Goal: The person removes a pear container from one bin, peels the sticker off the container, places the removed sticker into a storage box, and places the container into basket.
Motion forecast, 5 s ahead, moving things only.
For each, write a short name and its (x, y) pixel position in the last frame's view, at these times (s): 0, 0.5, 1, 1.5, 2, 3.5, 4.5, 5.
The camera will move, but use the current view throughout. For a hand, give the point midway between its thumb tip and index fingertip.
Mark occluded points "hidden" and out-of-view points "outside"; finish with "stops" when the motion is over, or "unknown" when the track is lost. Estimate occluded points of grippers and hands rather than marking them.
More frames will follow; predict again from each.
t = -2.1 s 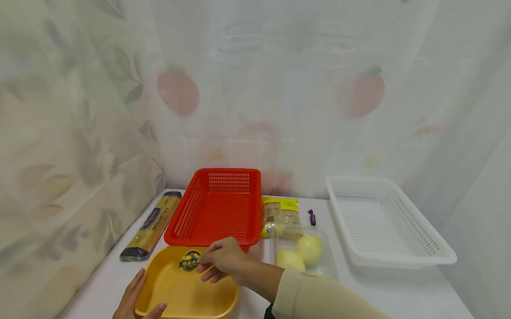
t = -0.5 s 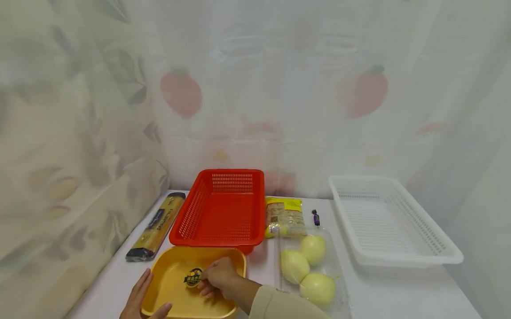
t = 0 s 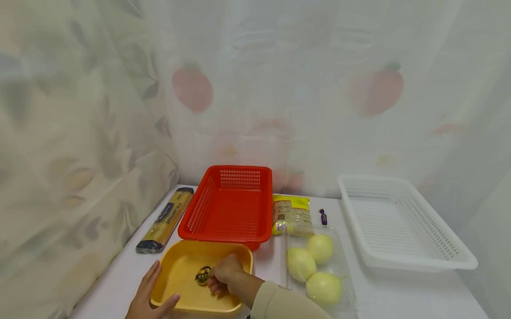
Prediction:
right hand: (205, 277) (207, 277) (207, 276) (205, 272) (207, 269) (252, 256) (295, 244) (310, 241)

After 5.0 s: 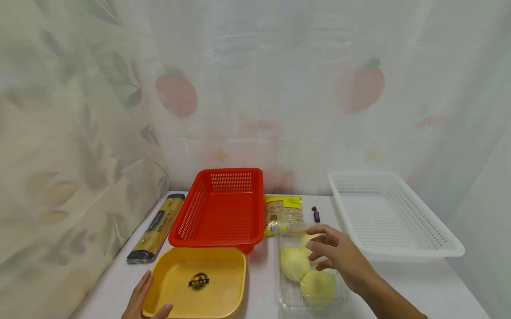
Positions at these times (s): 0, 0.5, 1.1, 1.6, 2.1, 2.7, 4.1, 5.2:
left hand: (155, 288) (156, 287) (155, 288) (155, 288) (155, 288) (155, 288) (147, 280) (159, 261)
right hand: (301, 240) (321, 239) (338, 242) (339, 249) (334, 251) (328, 250) (322, 249) (322, 248)

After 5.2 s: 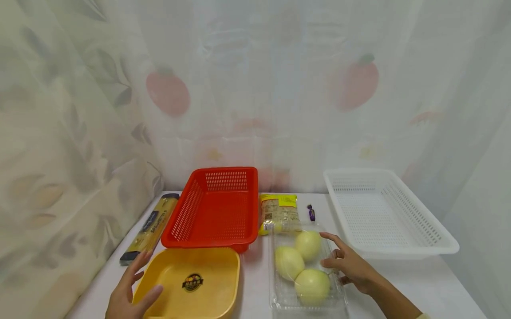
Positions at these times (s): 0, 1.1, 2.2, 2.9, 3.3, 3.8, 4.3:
left hand: (150, 263) (199, 248) (240, 249) (260, 251) (267, 251) (272, 251) (275, 251)

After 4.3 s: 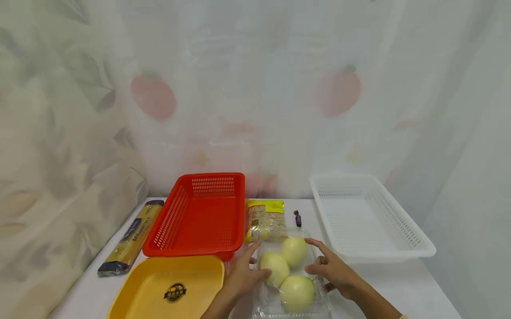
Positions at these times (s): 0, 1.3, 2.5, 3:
clear plastic container of three pears: (291, 272) (289, 267) (265, 243) (242, 228)
left hand: (261, 257) (265, 252) (238, 226) (216, 213)
right hand: (301, 253) (301, 251) (276, 229) (255, 215)

